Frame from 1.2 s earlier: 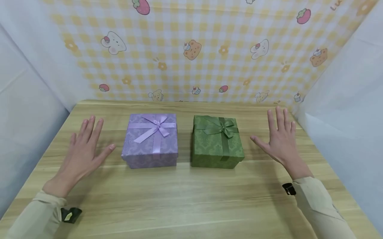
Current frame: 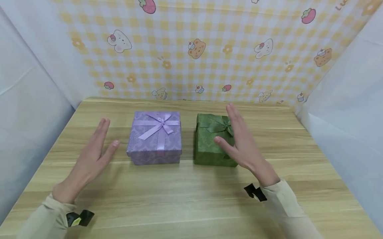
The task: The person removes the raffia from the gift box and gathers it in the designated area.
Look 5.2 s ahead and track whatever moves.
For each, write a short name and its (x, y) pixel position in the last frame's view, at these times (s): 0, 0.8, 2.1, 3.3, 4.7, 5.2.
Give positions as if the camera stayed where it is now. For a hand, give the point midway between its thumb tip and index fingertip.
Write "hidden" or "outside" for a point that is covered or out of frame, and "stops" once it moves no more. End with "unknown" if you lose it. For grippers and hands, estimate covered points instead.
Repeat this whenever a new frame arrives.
right hand: (219, 122) (194, 121) (178, 130) (176, 135) stops

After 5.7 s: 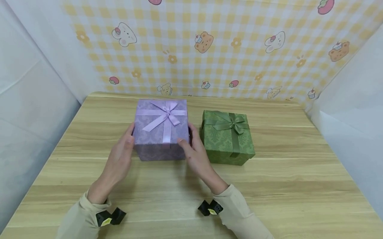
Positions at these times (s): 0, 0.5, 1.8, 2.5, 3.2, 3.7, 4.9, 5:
purple gift box lid with ribbon bow: (161, 123) (162, 119) (164, 116) (158, 117) (111, 115) (98, 123) (99, 133) (100, 134)
left hand: (128, 128) (126, 126) (112, 128) (114, 127) (64, 125) (51, 127) (61, 137) (64, 138)
right hand: (181, 129) (185, 126) (202, 117) (194, 119) stops

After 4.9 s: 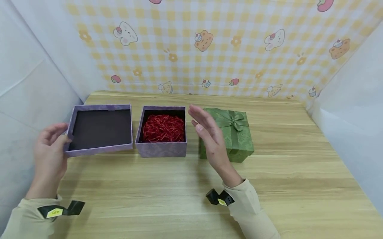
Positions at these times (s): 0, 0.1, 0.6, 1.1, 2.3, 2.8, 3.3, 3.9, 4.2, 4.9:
purple gift box lid with ribbon bow: (101, 129) (102, 131) (107, 134) (112, 135) (121, 135) stops
left hand: (64, 133) (67, 134) (74, 136) (81, 135) (92, 134) (93, 133) (102, 128) (133, 133) (140, 133) (139, 131)

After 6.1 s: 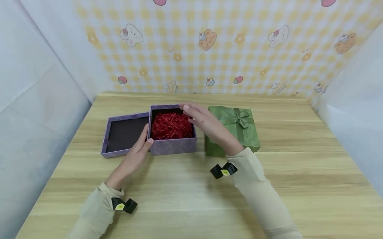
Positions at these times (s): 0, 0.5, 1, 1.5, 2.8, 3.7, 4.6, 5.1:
bunch of red raffia: (172, 127) (172, 127) (172, 127) (172, 127) (172, 127) (167, 129) (163, 129) (164, 130)
right hand: (179, 105) (170, 103) (162, 105) (157, 110) (160, 121) (156, 133) (153, 137) (155, 134)

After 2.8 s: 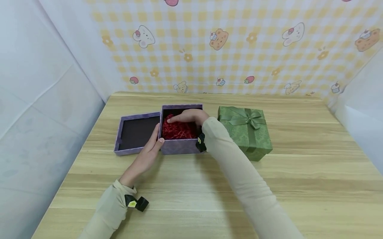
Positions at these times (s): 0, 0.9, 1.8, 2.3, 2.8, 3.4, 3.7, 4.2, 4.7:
bunch of red raffia: (180, 129) (178, 129) (174, 129) (175, 130) (174, 130) (177, 129) (178, 127) (180, 122) (184, 114)
right hand: (170, 121) (166, 132) (164, 136) (165, 134) (166, 132) (170, 126) (170, 126) (172, 115) (178, 104)

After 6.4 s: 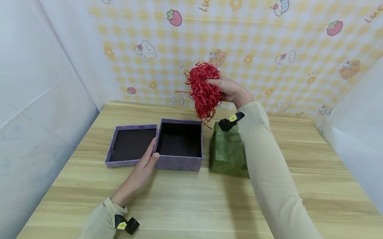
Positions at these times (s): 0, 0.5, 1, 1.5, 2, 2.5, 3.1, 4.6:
bunch of red raffia: (205, 89) (207, 88) (203, 89) (195, 92) (189, 103) (183, 110) stops
right hand: (202, 80) (205, 75) (200, 80) (193, 86) (183, 93) (178, 105) (174, 106) (190, 92)

